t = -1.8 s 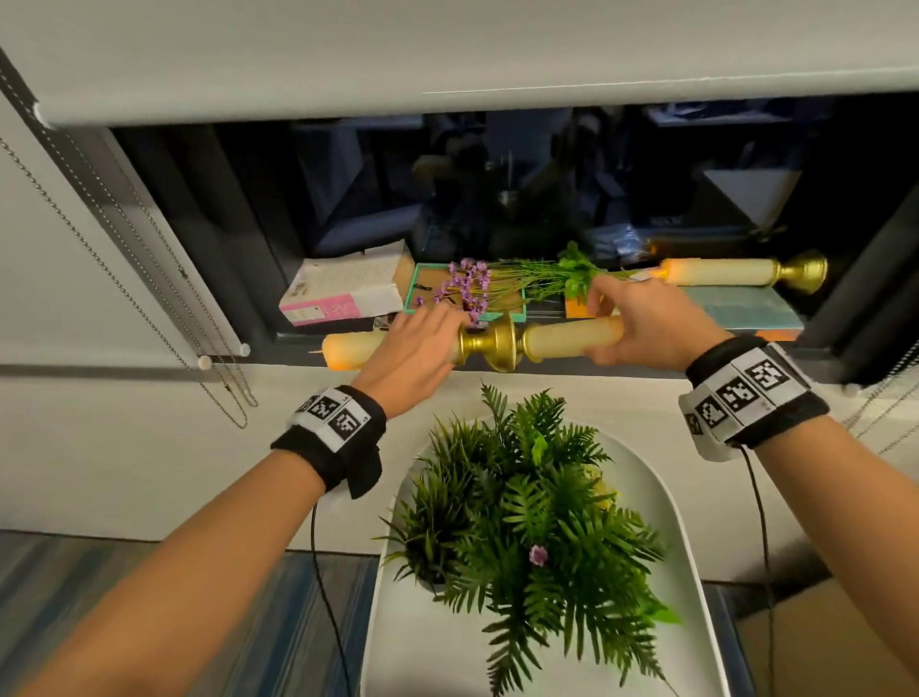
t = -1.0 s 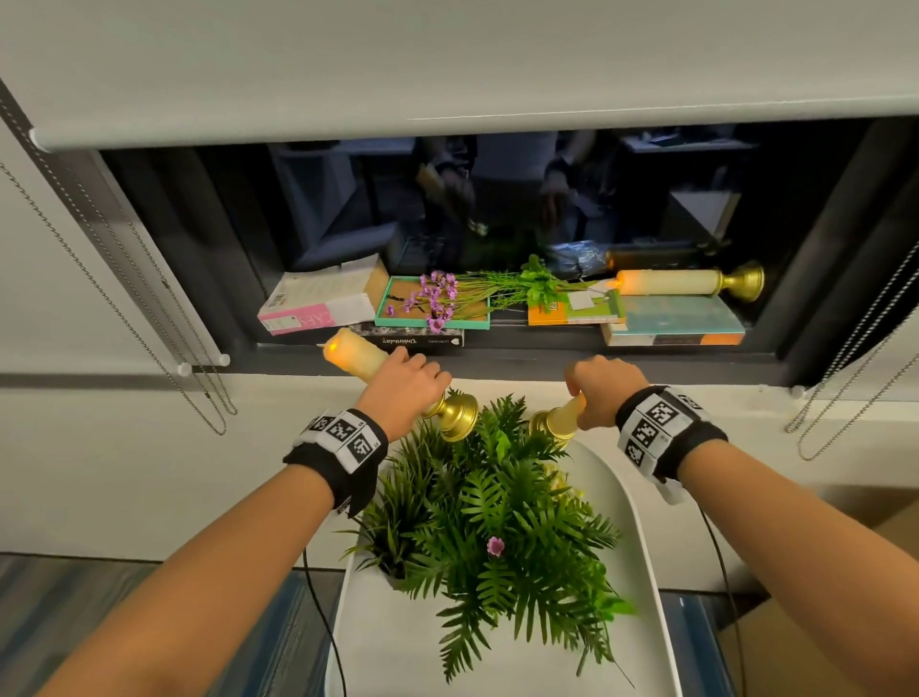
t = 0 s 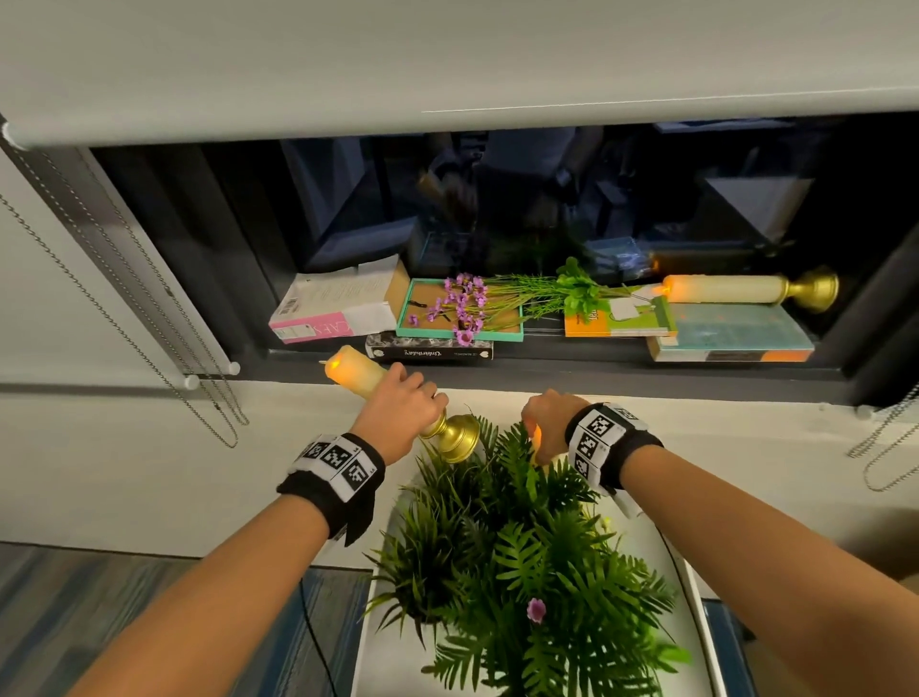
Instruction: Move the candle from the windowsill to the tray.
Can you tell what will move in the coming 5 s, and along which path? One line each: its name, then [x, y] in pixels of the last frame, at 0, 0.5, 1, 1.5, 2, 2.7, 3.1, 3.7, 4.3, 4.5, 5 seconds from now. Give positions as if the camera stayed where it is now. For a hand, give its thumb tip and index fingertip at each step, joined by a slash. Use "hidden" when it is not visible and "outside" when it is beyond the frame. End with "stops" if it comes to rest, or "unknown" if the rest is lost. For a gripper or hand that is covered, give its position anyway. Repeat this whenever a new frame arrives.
LED candle with gold base: [399, 402] [418, 382] [432, 362] [462, 355] [477, 347] [513, 384] [511, 379] [505, 421] [481, 421] [478, 421] [497, 429]
LED candle with gold base: [537, 447] [537, 448] [548, 443] [561, 447] [561, 447] [561, 447] [561, 447] [561, 447] [561, 447] [561, 447] [535, 437]
left hand: [408, 417]/[427, 404] [421, 397]/[434, 392] [431, 381]/[439, 376] [453, 377]/[467, 372] [478, 363]/[493, 363] [468, 436]/[468, 419] [474, 453]/[487, 453] [456, 440]/[474, 453] [463, 416]/[495, 389] [475, 419]/[498, 399] [492, 429]/[520, 407]
right hand: [539, 465]/[536, 431] [544, 460]/[531, 422] [546, 458]/[539, 410] [530, 421]/[536, 382] [497, 403]/[508, 361] [492, 394]/[509, 374] [497, 377]/[512, 350] [492, 432]/[494, 402] [538, 394]/[533, 369] [566, 423]/[568, 395] [532, 433]/[535, 408]

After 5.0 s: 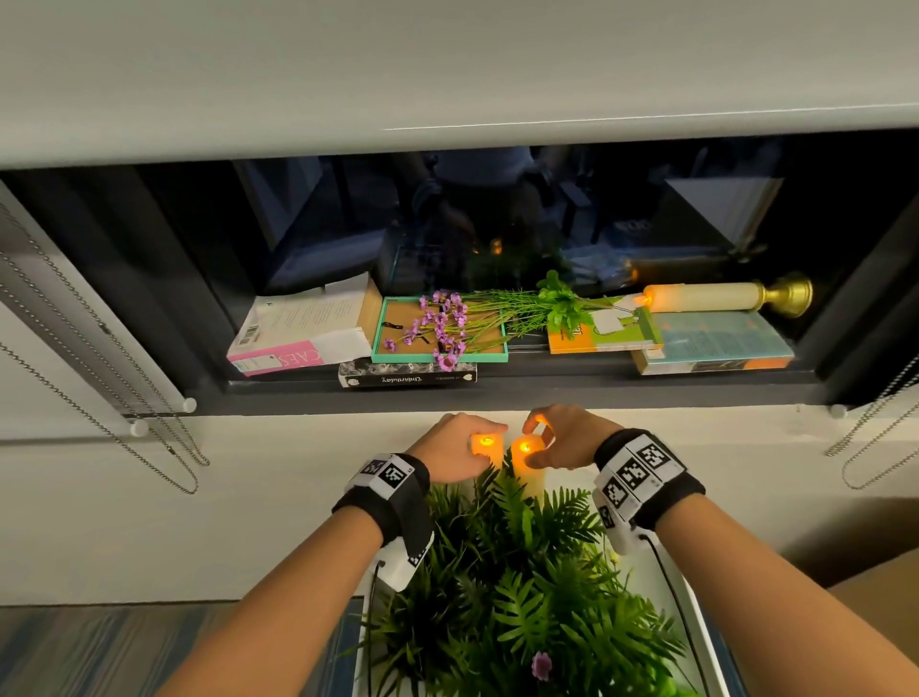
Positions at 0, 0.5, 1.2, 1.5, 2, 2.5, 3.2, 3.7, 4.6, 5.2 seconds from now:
LED candle with gold base: [722, 297] [722, 297] [722, 297] [722, 297] [722, 297] [722, 297] [722, 297] [722, 297] [722, 295] [759, 255]
bunch of purple flowers: [498, 315] [498, 315] [501, 317] [498, 317] [502, 280] [568, 322] [621, 524] stops
left hand: [482, 460]/[509, 432] [473, 454]/[491, 411] [432, 351]/[443, 340] [439, 345]/[442, 334] [429, 345]/[433, 295] [478, 374]/[484, 369] [543, 459]/[549, 451] [552, 367]/[560, 370] [579, 361]/[597, 329] [581, 362]/[592, 325]
right hand: [525, 462]/[525, 433] [540, 480]/[535, 423] [548, 338]/[540, 280] [538, 332]/[527, 287] [543, 287]/[541, 251] [601, 376]/[600, 378] [640, 595]/[642, 565] [694, 393]/[690, 391] [708, 302]/[691, 277] [760, 278]/[755, 245]

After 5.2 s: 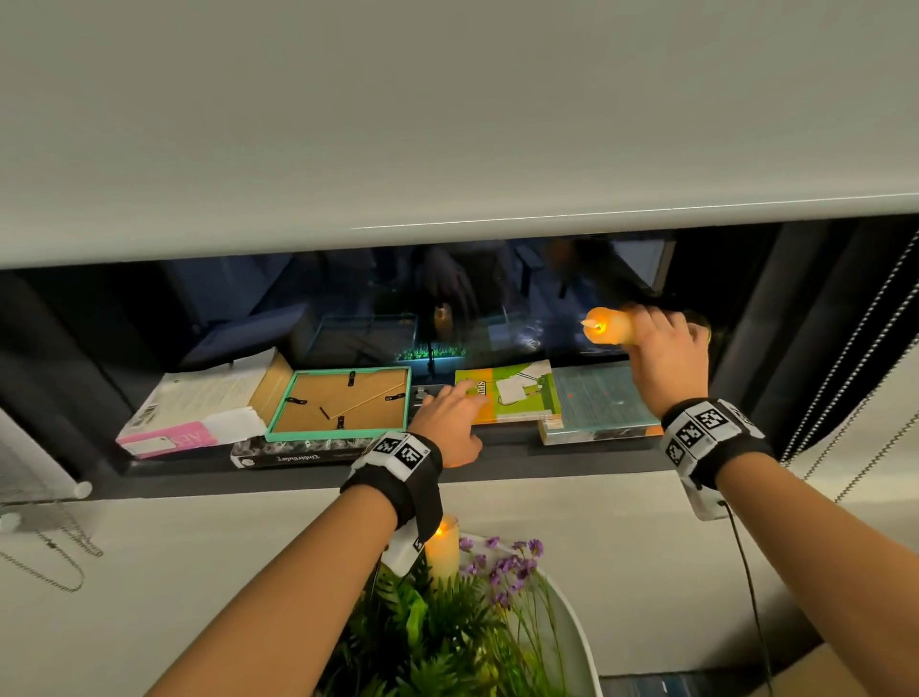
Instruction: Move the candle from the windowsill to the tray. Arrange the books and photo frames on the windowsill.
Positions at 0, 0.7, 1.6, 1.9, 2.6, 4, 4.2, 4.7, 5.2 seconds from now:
LED candle with gold base: [639, 326] [450, 507] outside outside outside hidden hidden hidden hidden
mint green photo frame: [342, 402] [342, 402] [342, 402] [342, 402] [342, 402] [347, 403] [352, 402] [360, 397] [422, 346]
left hand: [473, 437]/[488, 397] [410, 560]/[411, 489] outside outside outside [215, 501]/[240, 494] [237, 495]/[257, 486] [253, 483]/[270, 475] [309, 447]/[319, 426]
right hand: [639, 349]/[631, 317] [418, 502]/[449, 421] outside outside outside [384, 441]/[373, 421] [383, 439]/[366, 415] [385, 425]/[370, 404] [440, 389]/[452, 377]

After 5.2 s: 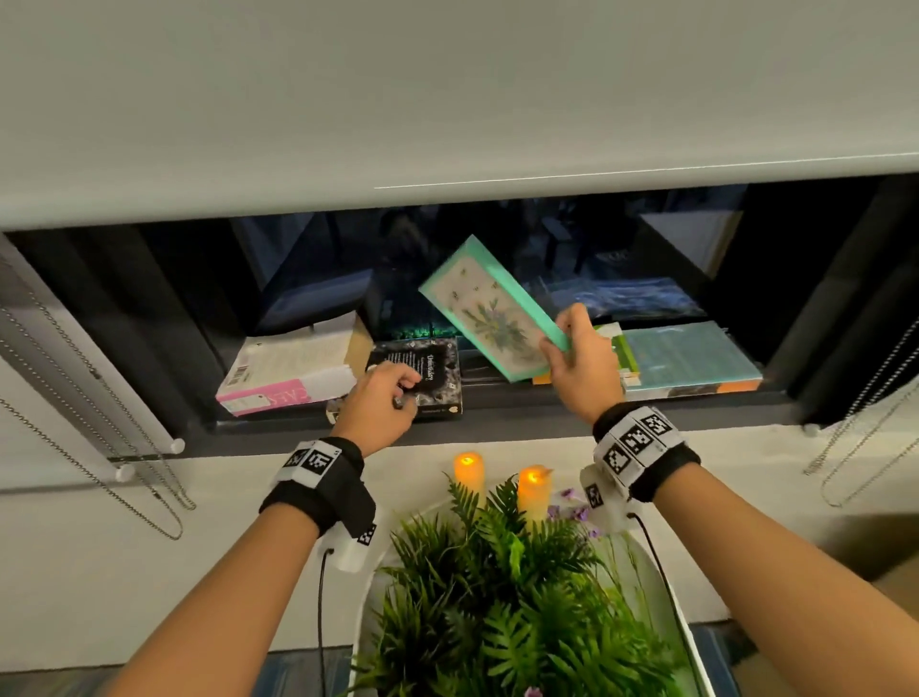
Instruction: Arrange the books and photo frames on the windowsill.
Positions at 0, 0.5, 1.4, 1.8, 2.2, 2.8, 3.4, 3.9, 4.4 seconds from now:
mint green photo frame: [492, 309] [628, 361] [637, 349] stops
thick white and pink book: [294, 366] [294, 366] [294, 366] [289, 366] [292, 365] [281, 335] [247, 333] [233, 336] [236, 335]
black paperback book: [416, 377] [416, 377] [416, 377] [416, 377] [408, 378] [387, 350] [324, 335] stops
left hand: [412, 399]/[420, 380] [423, 420]/[431, 404] [384, 398]/[393, 389] [371, 387]/[362, 348] [331, 402]/[356, 347] [268, 326]/[237, 285] [252, 351]/[163, 295] [242, 355]/[149, 299] [246, 355]/[206, 359]
right hand: [544, 343]/[556, 331] [665, 385]/[682, 384] [611, 360]/[603, 391] [517, 372]/[529, 381] [431, 390]/[459, 390] [399, 328]/[419, 324] [298, 315]/[323, 324] [289, 334]/[314, 344] [289, 344]/[315, 355]

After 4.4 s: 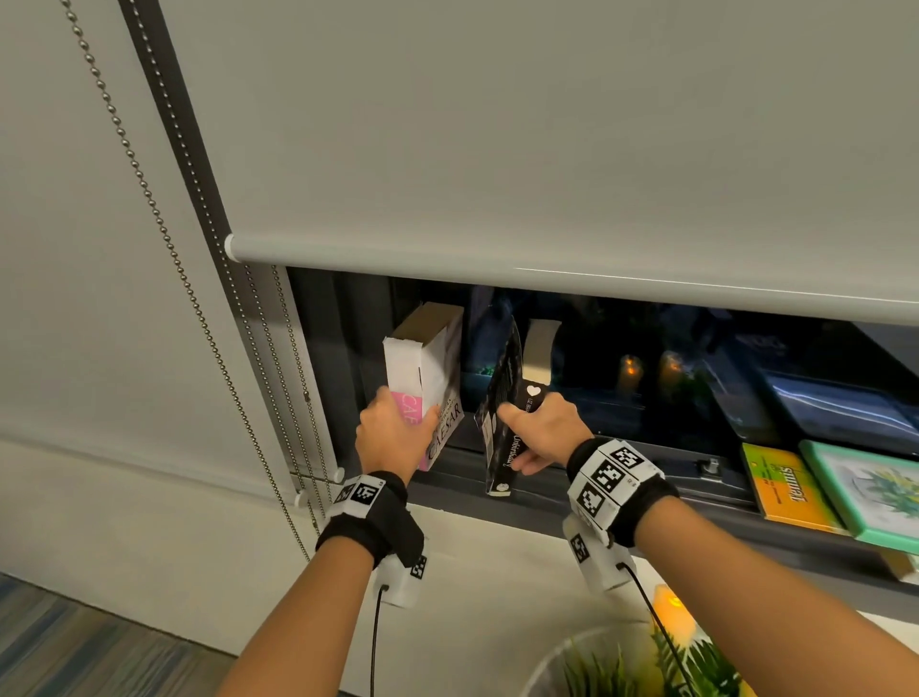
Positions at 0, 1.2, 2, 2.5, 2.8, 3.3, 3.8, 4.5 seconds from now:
black paperback book: [517, 404] [529, 404] [456, 386] [444, 394] [450, 392] [450, 390] [458, 393] [458, 393]
left hand: [437, 407]/[397, 401] [538, 459]/[507, 425] [447, 430]/[395, 422] [420, 423]/[402, 407] [422, 425]/[407, 410] [419, 420]/[402, 402] [439, 480]/[428, 480] [708, 506]/[706, 500]
right hand: [493, 409]/[510, 424] [515, 397]/[528, 353] [427, 398]/[438, 341] [415, 398]/[440, 323] [420, 402]/[443, 334] [436, 411]/[468, 311] [488, 419]/[523, 366] [896, 547]/[911, 522]

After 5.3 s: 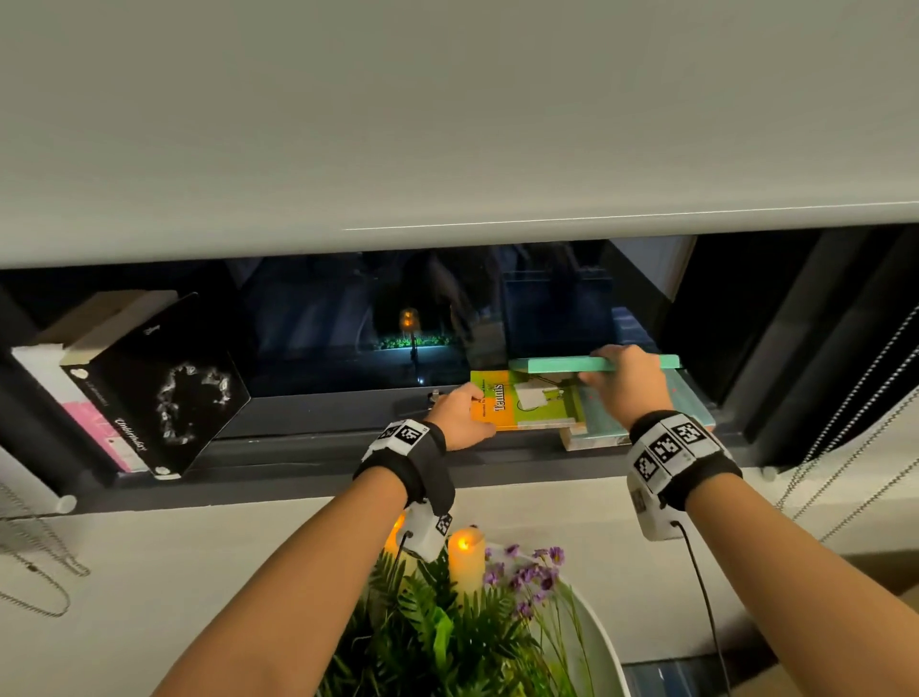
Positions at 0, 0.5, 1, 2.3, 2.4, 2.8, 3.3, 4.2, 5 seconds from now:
mint green photo frame: [595, 364] [533, 388] [522, 391] [546, 397] [546, 405] [530, 403] stops
teal and orange book: [646, 408] [646, 408] [639, 405] [683, 346] [658, 335] [575, 346] [560, 340] [248, 358] [94, 384]
orange and green tennis book: [523, 400] [507, 421] [517, 426] [466, 388] [466, 395] [483, 400] stops
left hand: [495, 432]/[484, 399] [484, 393]/[472, 394] [470, 404]/[457, 391] [506, 423]/[476, 402] [507, 434]/[474, 405] [519, 443]/[494, 410] [504, 445]/[477, 406] [346, 319]/[320, 308] [214, 384]/[207, 361]
right hand: [581, 376]/[593, 361] [528, 418]/[525, 389] [577, 428]/[610, 394] [655, 370]/[698, 335] [641, 367]/[680, 327] [575, 379]/[600, 330] [563, 379]/[587, 333] [352, 391]/[353, 326] [199, 413]/[218, 330]

